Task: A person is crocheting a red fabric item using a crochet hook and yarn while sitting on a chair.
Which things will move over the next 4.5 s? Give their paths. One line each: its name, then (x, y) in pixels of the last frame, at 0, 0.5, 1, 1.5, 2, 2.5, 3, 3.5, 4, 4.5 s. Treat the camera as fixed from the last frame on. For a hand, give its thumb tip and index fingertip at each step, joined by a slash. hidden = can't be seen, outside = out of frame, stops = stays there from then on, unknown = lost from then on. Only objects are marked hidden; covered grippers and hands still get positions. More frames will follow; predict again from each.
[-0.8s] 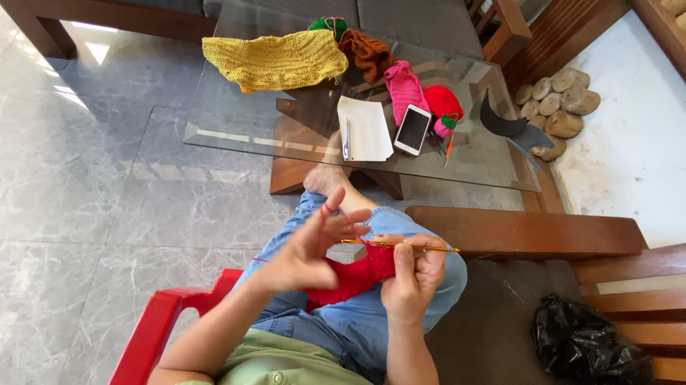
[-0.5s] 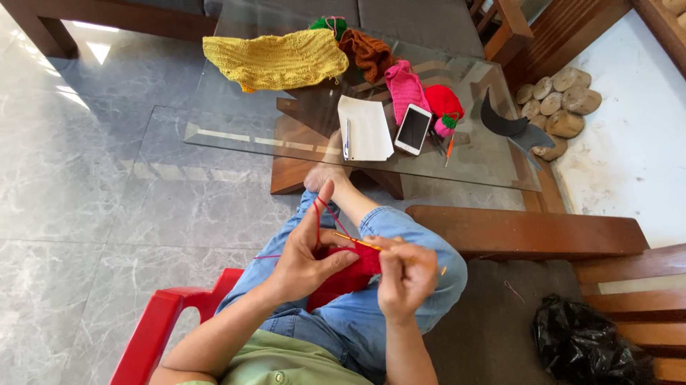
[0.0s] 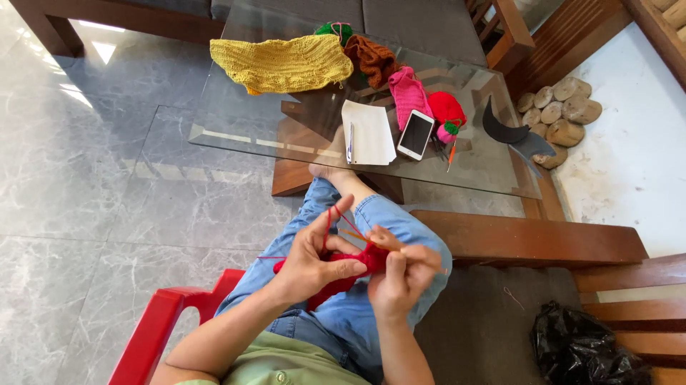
gold crochet hook: (394, 251) (403, 246) (403, 254) (364, 280) (383, 269) (375, 253) (391, 247) (376, 256) (406, 271) (390, 259)
red crochet piece: (343, 273) (343, 277) (315, 277) (314, 279) (329, 288) (338, 279) (340, 281) (343, 291) stops
left hand: (363, 268)/(348, 197) (359, 262)/(356, 206) (346, 267)/(355, 212) (347, 239)/(337, 199) (342, 255)/(349, 207) (352, 259)/(359, 222) (304, 230)/(345, 226) (360, 258)/(335, 193) (343, 253)/(346, 202) (355, 261)/(357, 210)
right hand: (396, 249)/(406, 254) (410, 250)/(415, 245) (407, 251)/(414, 252) (357, 277)/(355, 276) (380, 269)/(383, 271) (377, 252)/(378, 255) (401, 242)/(402, 241) (373, 260)/(383, 259) (403, 269)/(410, 266) (389, 256)/(394, 256)

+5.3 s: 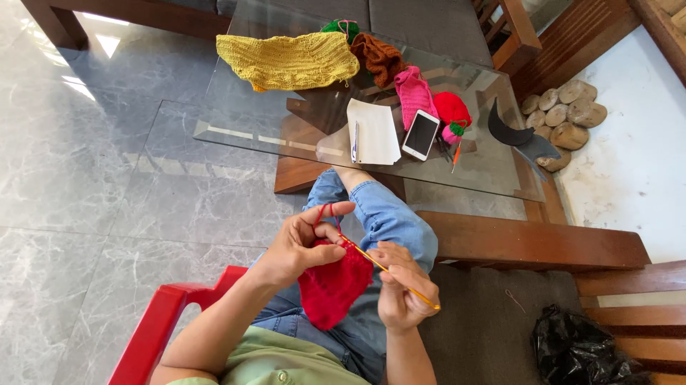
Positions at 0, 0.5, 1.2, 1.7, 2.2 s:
gold crochet hook: (389, 273) (406, 264) (404, 256) (382, 244) (401, 248)
red crochet piece: (334, 283) (326, 288) (333, 289) (341, 276) (353, 281)
left hand: (344, 249)/(351, 206) (331, 262)/(352, 244) (326, 262)/(356, 237) (367, 251)/(361, 208) (325, 227)/(295, 246)
right hand: (388, 274)/(393, 273) (411, 261)/(414, 261) (408, 253)/(413, 253) (388, 245)/(385, 244) (411, 244)/(409, 238)

